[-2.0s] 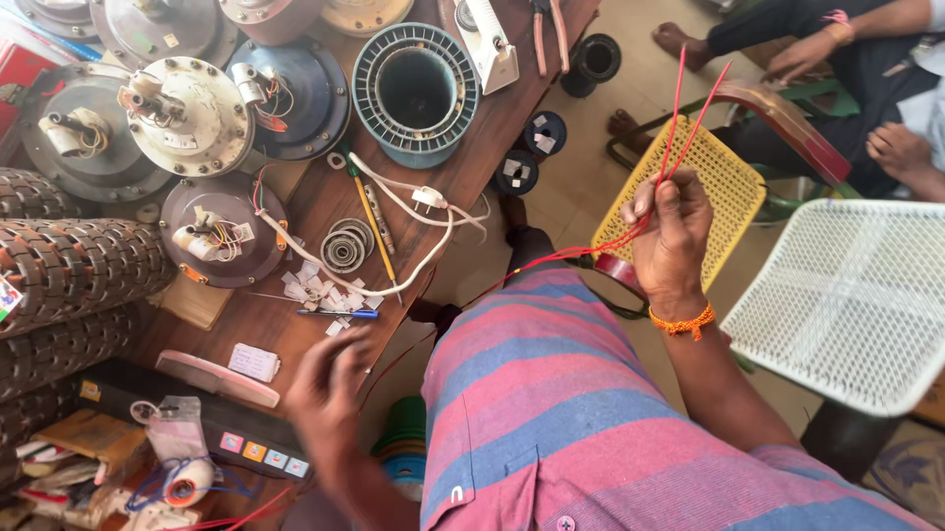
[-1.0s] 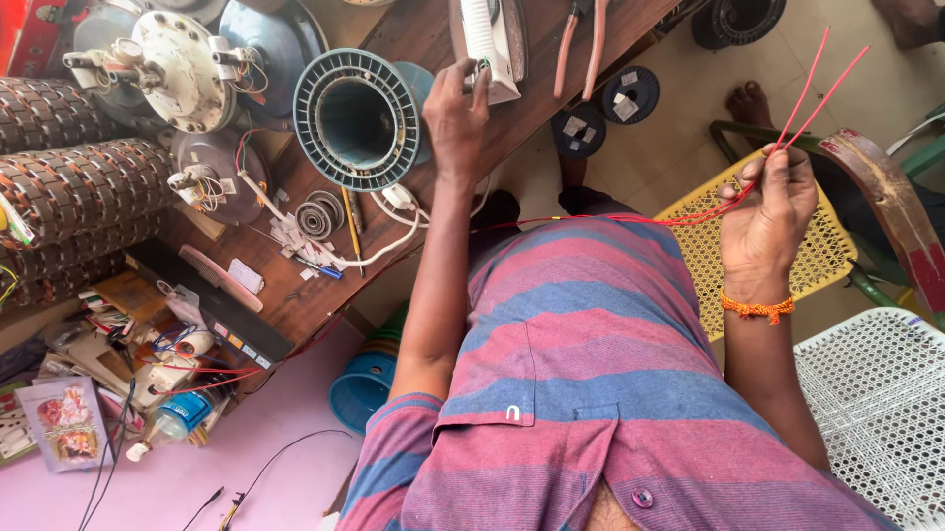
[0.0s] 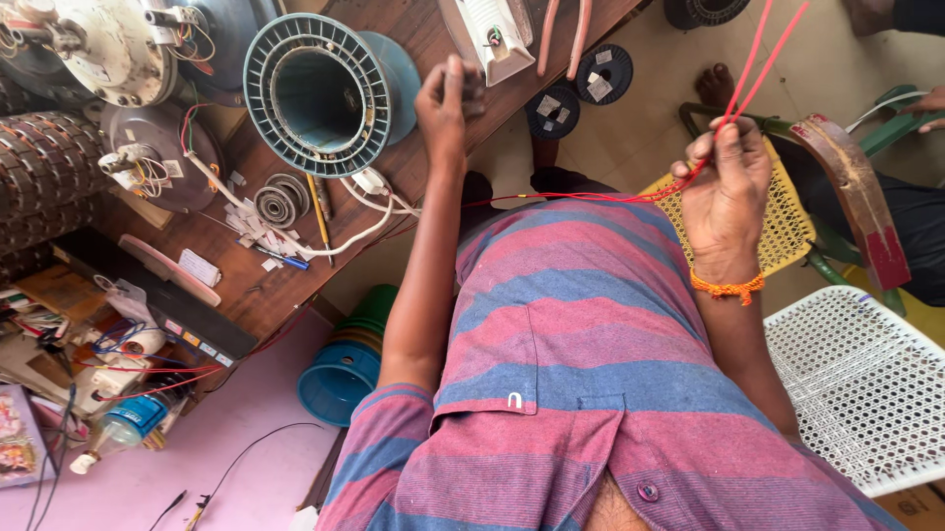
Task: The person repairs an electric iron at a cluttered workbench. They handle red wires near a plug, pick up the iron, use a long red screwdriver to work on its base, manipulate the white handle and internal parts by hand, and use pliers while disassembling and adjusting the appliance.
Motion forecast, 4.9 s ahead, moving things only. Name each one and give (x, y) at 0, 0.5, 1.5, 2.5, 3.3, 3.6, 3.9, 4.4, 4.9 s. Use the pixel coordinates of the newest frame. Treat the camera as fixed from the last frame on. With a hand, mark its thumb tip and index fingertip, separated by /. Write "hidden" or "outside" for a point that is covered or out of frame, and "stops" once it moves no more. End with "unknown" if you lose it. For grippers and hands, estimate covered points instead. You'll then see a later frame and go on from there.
pair of red test wires: (718, 133) (583, 145) (546, 186) (511, 140) (507, 137) stops
left hand: (458, 63)/(475, 74) (560, 137)/(573, 121) (477, 124)/(486, 115) (467, 123)/(478, 117) stops
right hand: (732, 127)/(722, 128) (585, 155)/(584, 152) (602, 132)/(602, 134) (542, 136)/(546, 127) stops

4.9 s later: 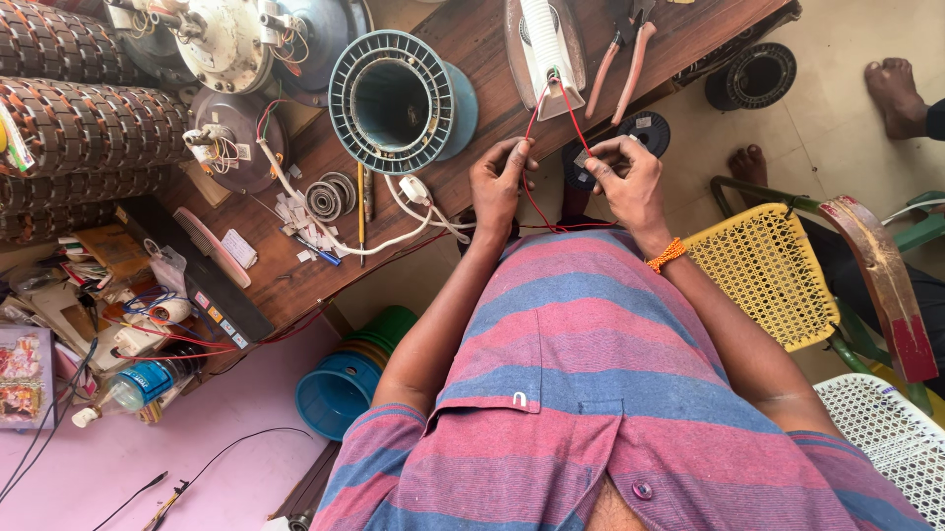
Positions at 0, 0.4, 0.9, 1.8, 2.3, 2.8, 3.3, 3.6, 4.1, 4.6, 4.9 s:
pair of red test wires: (557, 159) (556, 157) (553, 157) (556, 156) (556, 156) (553, 156) (556, 158) (554, 155) (566, 157) (550, 175) (673, 197)
left hand: (523, 146)/(532, 141) (523, 144)/(532, 143) (515, 143)/(526, 142) (521, 145)/(530, 141) (521, 144)/(530, 143) (520, 139)/(529, 139) (520, 142)/(531, 140) (520, 141)/(530, 140) (529, 154)/(539, 154) (541, 179)/(541, 167) (271, 283)/(259, 272)
right hand: (589, 161)/(592, 156) (589, 162)/(592, 157) (588, 160)/(591, 157) (588, 161)/(590, 157) (586, 162)/(589, 158) (582, 159)/(585, 156) (590, 163)/(592, 158) (585, 163)/(588, 159) (605, 159)/(606, 152) (551, 193)/(560, 186) (708, 97)/(720, 92)

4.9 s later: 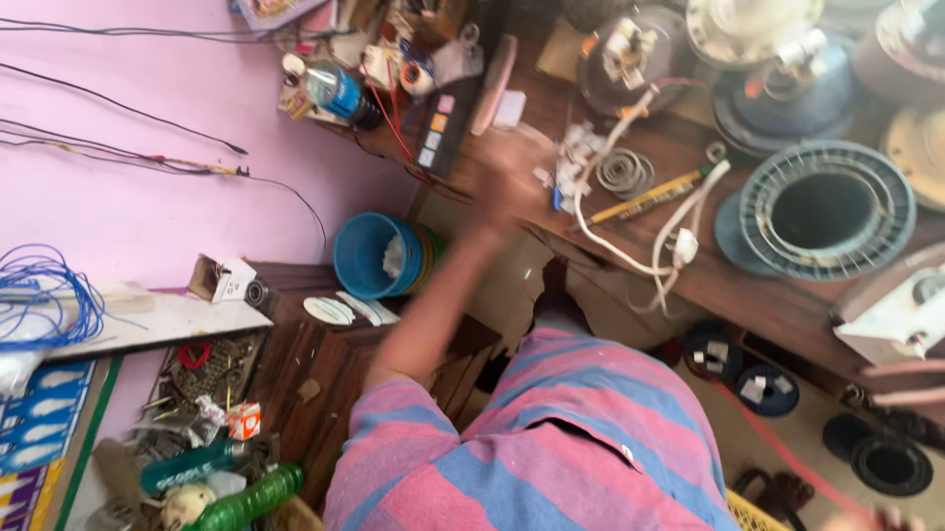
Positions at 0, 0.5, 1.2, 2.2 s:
white electric iron: (904, 313) (904, 313) (904, 313) outside
pair of red test wires: (805, 469) (600, 293) hidden hidden
left hand: (544, 167)/(553, 152) (416, 24)/(424, 16) (483, 99)/(496, 91) (703, 308)/(731, 306)
right hand: (936, 459)/outside (817, 390)/(827, 391) (740, 499)/(743, 506) (897, 361)/outside

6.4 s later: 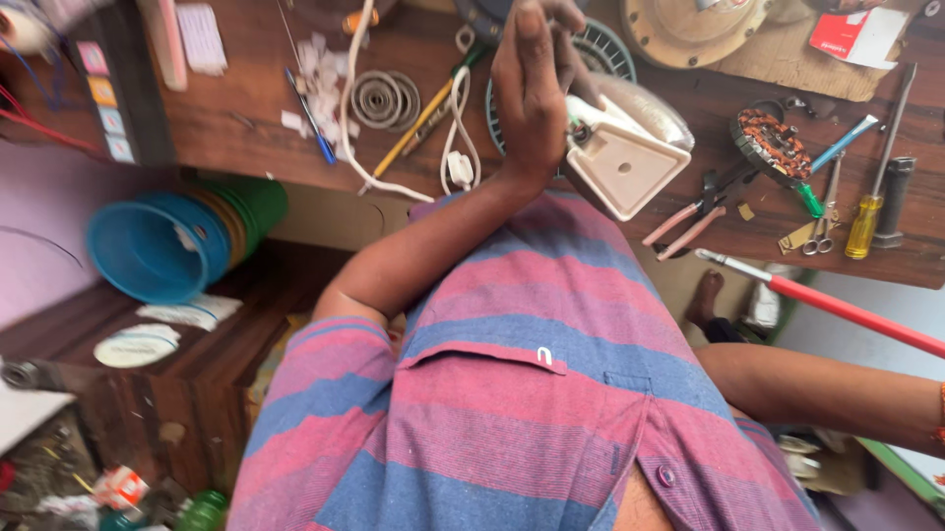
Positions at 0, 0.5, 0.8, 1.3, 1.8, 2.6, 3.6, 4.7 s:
white electric iron: (620, 148) (574, 130) (561, 137) (586, 110) (590, 112) (595, 111) (619, 94) (629, 80)
long red screwdriver: hidden hidden hidden (857, 368) (867, 369) (912, 309) (862, 296) (878, 261)
left hand: (524, 18)/(574, 31) outside/(578, 55) outside/(602, 70) outside/(688, 11) outside/(704, 10) outside/(683, 26) outside outside

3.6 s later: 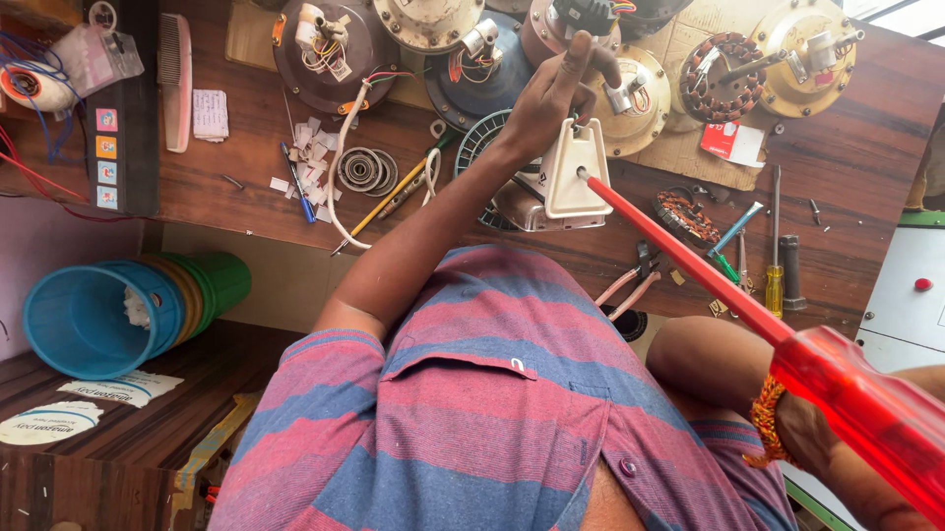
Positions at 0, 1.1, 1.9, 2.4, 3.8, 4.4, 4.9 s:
white electric iron: (561, 171) (566, 163) (546, 167) (543, 184) (512, 174) (522, 175) (529, 181)
long red screwdriver: (775, 333) (770, 286) (706, 342) (632, 408) (681, 386) (634, 390) (664, 390)
left hand: (575, 44)/(609, 88) (571, 42)/(596, 96) (564, 43)/(583, 101) (572, 61)/(583, 116) (506, 41)/(530, 97) (522, 47)/(543, 103) (536, 59)/(555, 113)
right hand: outside/(943, 443) (910, 488)/(905, 462) (826, 426)/(817, 388) (639, 503)/(634, 469) (646, 435)/(702, 408) (620, 515)/(672, 508) (678, 499)/(700, 488)

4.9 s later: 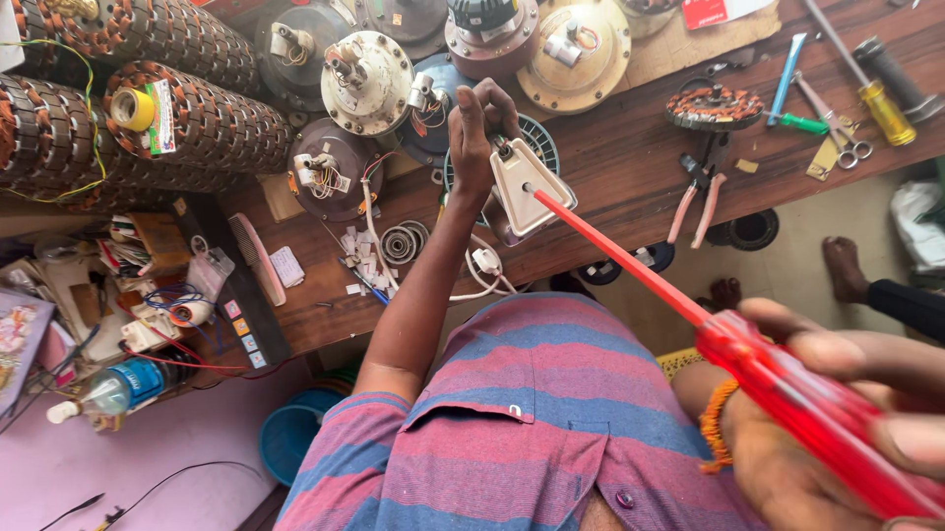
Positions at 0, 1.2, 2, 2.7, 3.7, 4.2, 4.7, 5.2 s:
white electric iron: (523, 183) (551, 155) (539, 139) (514, 131) (517, 227) (517, 227) (517, 227) (540, 207)
long red screwdriver: (712, 327) (817, 196) (777, 173) (754, 158) (802, 200) (783, 185) (817, 184) (780, 169)
left hand: (457, 92)/(508, 115) (477, 107)/(502, 98) (454, 76)/(492, 70) (440, 83)/(444, 85) (331, 406)/(296, 410) unknown
right hand: (773, 435)/(798, 413) outside outside outside outside outside outside (932, 165)/(904, 185)

